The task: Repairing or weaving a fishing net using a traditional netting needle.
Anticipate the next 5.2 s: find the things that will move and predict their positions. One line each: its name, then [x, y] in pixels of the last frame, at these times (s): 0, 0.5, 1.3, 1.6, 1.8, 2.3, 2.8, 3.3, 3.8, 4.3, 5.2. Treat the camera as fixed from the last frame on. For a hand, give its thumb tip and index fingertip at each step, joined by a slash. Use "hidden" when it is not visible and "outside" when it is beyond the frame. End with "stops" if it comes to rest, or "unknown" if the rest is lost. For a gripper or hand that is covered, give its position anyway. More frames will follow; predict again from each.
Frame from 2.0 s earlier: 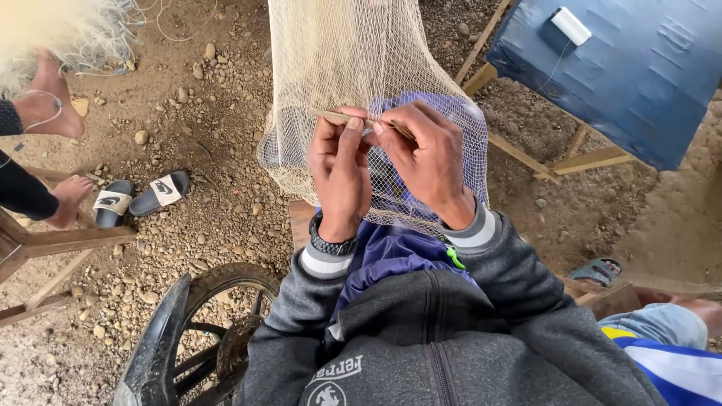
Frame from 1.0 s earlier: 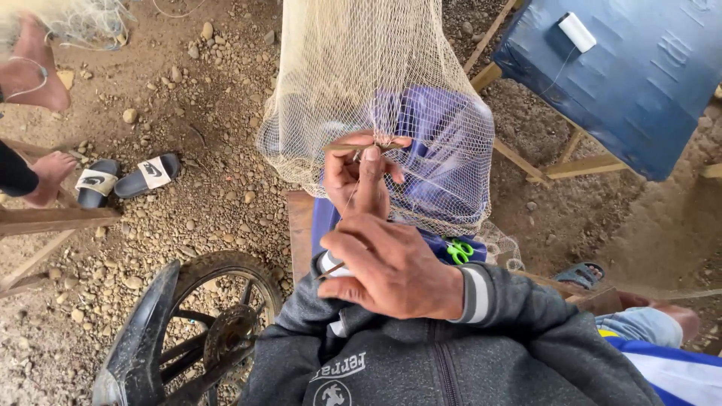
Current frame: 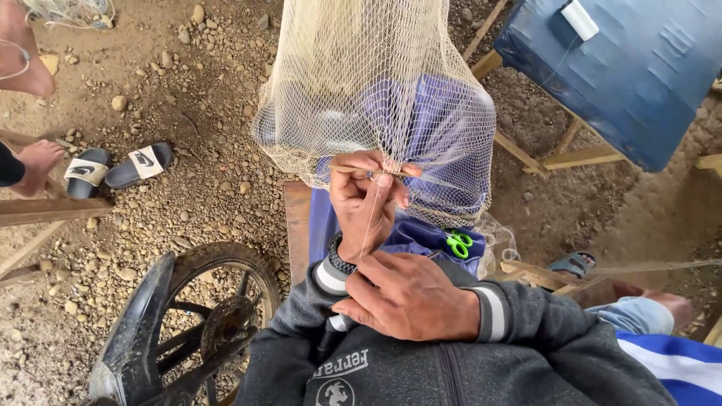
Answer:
cream mesh fishing net: [372, 101] [369, 97] [349, 90] [349, 88] [352, 88] [342, 74] [355, 89] [359, 78] [356, 81] [358, 82] [363, 84]
wooden netting needle: hidden hidden [418, 127] [415, 127] [411, 137] [343, 107] [325, 32] [445, 79] [405, 21] [417, 29] [394, 70]
flat wooden mesh gauge stick: [367, 171] [364, 159] [350, 134] [350, 133] [352, 132] [352, 138] [359, 138] [347, 129] [349, 136] [351, 136] [358, 146]
left hand: [384, 176]/[373, 171] [373, 159]/[368, 154] [367, 139]/[359, 134] [366, 137]/[359, 133] [367, 136]/[361, 131] [369, 137]/[357, 128] [372, 140]/[361, 129] [361, 131]/[353, 119] [363, 139]/[351, 130] [366, 141]/[336, 123] [378, 151]/[371, 134]
right hand: [333, 305]/[364, 291] [369, 265]/[373, 264] [417, 117]/[429, 126] [425, 129]/[416, 123] [388, 147]/[383, 129] [350, 114]/[369, 118] [333, 26]/[331, 44] [477, 26]/[460, 17] [392, 69]/[387, 85] [376, 74]/[391, 63] [395, 121]/[400, 104]

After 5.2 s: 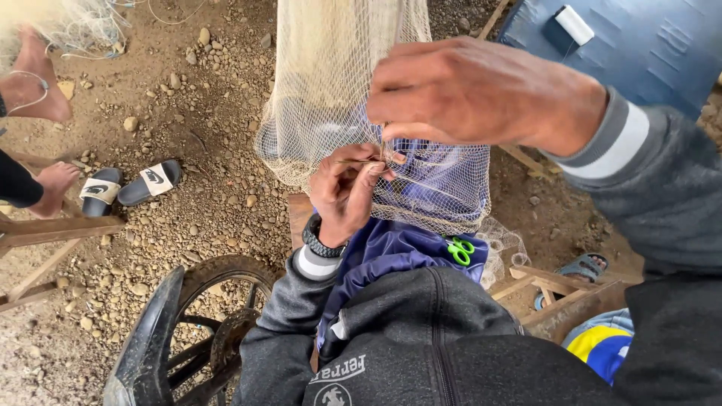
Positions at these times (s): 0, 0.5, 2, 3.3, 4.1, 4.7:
cream mesh fishing net: [359, 104] [353, 102] [370, 103] [373, 114] [373, 109] [377, 113]
wooden netting needle: [387, 90] [389, 79] hidden [432, 215] [447, 197] [455, 187]
flat wooden mesh gauge stick: [357, 162] [358, 159] [361, 169] [365, 197] [337, 170] [333, 159]
left hand: [376, 166]/[369, 151] [372, 167]/[360, 143] [377, 173]/[365, 157] [379, 193]/[369, 187] [345, 169]/[339, 160] [338, 163]/[333, 153]
right hand: [390, 138]/[394, 122] [390, 139]/[403, 120] [438, 273]/[449, 272] [425, 215]/[393, 229] [497, 172]/[484, 147] [450, 184]/[454, 184]

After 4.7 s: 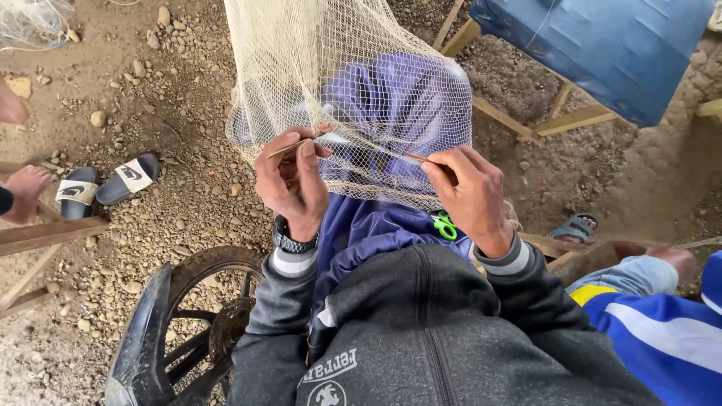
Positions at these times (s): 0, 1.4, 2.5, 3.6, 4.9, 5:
cream mesh fishing net: [338, 90] [299, 74] [287, 93] [286, 90] [309, 75] [308, 79]
wooden netting needle: [431, 164] outside [361, 91] [324, 107] [353, 109] [353, 114]
flat wooden mesh gauge stick: [296, 144] [315, 106] [340, 118] [325, 119] stops
left hand: [302, 148]/[295, 137] [313, 110]/[326, 103] [351, 123]/[354, 116] [338, 124]/[341, 110] [340, 125]/[337, 108] [339, 124]/[335, 109]
right hand: [425, 161]/[430, 160] outside [379, 46]/[389, 84] [328, 111]/[324, 82] [365, 98]/[377, 101] [367, 98]/[384, 111]

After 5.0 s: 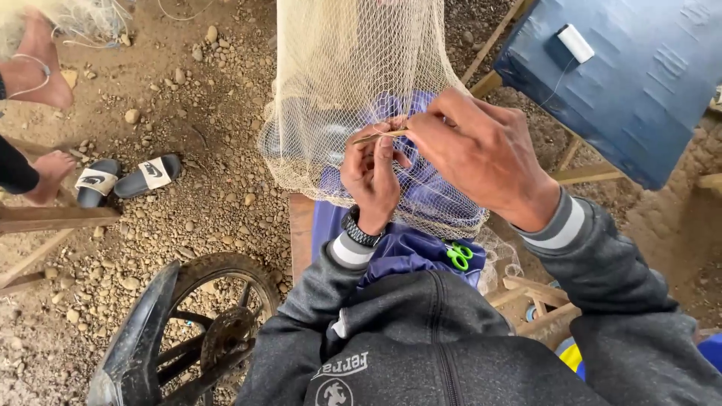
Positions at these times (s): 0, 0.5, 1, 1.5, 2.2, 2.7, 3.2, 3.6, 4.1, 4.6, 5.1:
cream mesh fishing net: [364, 99] [362, 96] [361, 94] [361, 96] [366, 94] [364, 96] [361, 95] [366, 97] [373, 98] [376, 101] [381, 101]
wooden netting needle: [402, 133] [396, 132] [381, 126] [400, 131] [376, 136] [399, 134] [390, 108] [445, 147] [378, 206] [310, 266] [314, 271]
flat wooden mesh gauge stick: [370, 139] [367, 134] [371, 137] [370, 133] [376, 148] [381, 158] [376, 128] [388, 127] [389, 131] [389, 149] [388, 161]
left hand: [385, 142]/[383, 128] [379, 136]/[385, 126] [382, 138]/[383, 130] [379, 132]/[383, 119] [387, 142]/[390, 133] [393, 134]/[398, 122] [389, 133]/[392, 127] [389, 134]/[395, 124] [389, 133]/[393, 125] [395, 150]/[396, 140] [388, 167]/[397, 151]
right hand: [415, 122]/[431, 134] [409, 130]/[406, 131] [393, 123]/[395, 126] [418, 128]/[420, 134] [393, 131]/[389, 135] [413, 129]/[404, 133] [401, 112]/[389, 106] [449, 160]/[475, 156] [325, 252]/[319, 230] [331, 262]/[323, 251] [332, 270]/[329, 259]

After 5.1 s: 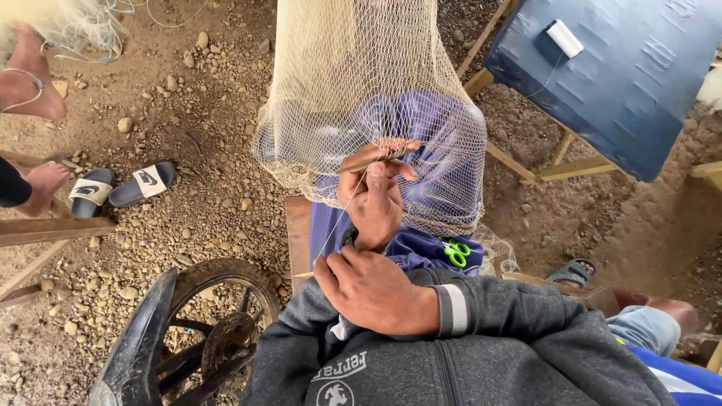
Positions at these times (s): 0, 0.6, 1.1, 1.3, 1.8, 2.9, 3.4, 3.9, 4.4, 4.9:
cream mesh fishing net: [365, 101] [355, 103] [342, 101] [337, 105] [344, 102] [354, 97] [369, 102] [365, 109] [365, 107] [369, 98]
wooden netting needle: [307, 274] [465, 166] [387, 123] [387, 120] [389, 119] [438, 187] [379, 302] [384, 306] [373, 321] [301, 303]
flat wooden mesh gauge stick: [376, 161] [367, 139] [367, 138] [364, 139] [366, 138] [369, 138] [375, 154] [375, 165] stops
left hand: [376, 167]/[384, 151] [364, 145]/[373, 150] [364, 140]/[374, 148] [364, 143]/[371, 145] [364, 141]/[374, 145] [367, 143]/[378, 147] [368, 156]/[380, 162] [369, 166]/[378, 169] [373, 160]/[378, 165] [379, 167]/[382, 156]
right hand: [325, 272]/[322, 261] [468, 188]/[491, 161] [408, 90]/[404, 104] [399, 98]/[413, 106] [402, 102]/[414, 111] [427, 195]/[441, 155] [387, 285]/[369, 272] [389, 290]/[377, 278] [372, 308]/[355, 288] [297, 329]/[298, 266]

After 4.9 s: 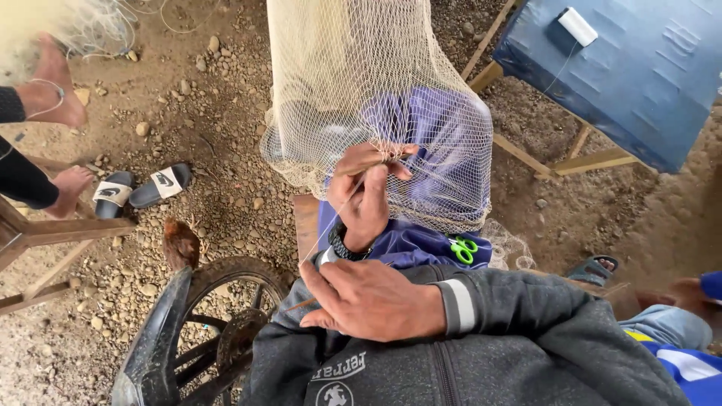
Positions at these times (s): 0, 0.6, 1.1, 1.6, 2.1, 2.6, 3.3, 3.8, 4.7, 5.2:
cream mesh fishing net: [367, 101] [353, 105] [350, 104] [350, 96] [338, 100] [349, 99] [354, 99] [358, 101] [368, 112] [368, 109]
wooden netting needle: [305, 303] [406, 145] [408, 146] [347, 126] [341, 122] [378, 146] [385, 196] [493, 140] [385, 311] [388, 307]
flat wooden mesh gauge stick: [375, 164] [360, 143] [356, 145] [348, 147] [352, 145] [354, 147] [351, 142] [361, 144] [373, 187] [375, 187]
left hand: [378, 170]/[381, 158] [365, 151]/[375, 152] [364, 153]/[376, 156] [360, 148]/[369, 149] [362, 150]/[360, 145] [366, 152]/[355, 143] [361, 146]/[368, 140] [362, 150]/[371, 148] [378, 183]/[392, 180] [383, 191]/[393, 190]
right hand: [301, 329]/[302, 267] [416, 147]/[418, 130] [425, 149]/[426, 151] [362, 142]/[350, 116] [358, 90]/[342, 107] [383, 128]/[392, 128] [391, 174]/[373, 171] [517, 156]/[505, 149] [388, 287]/[371, 271] [391, 285]/[379, 271]

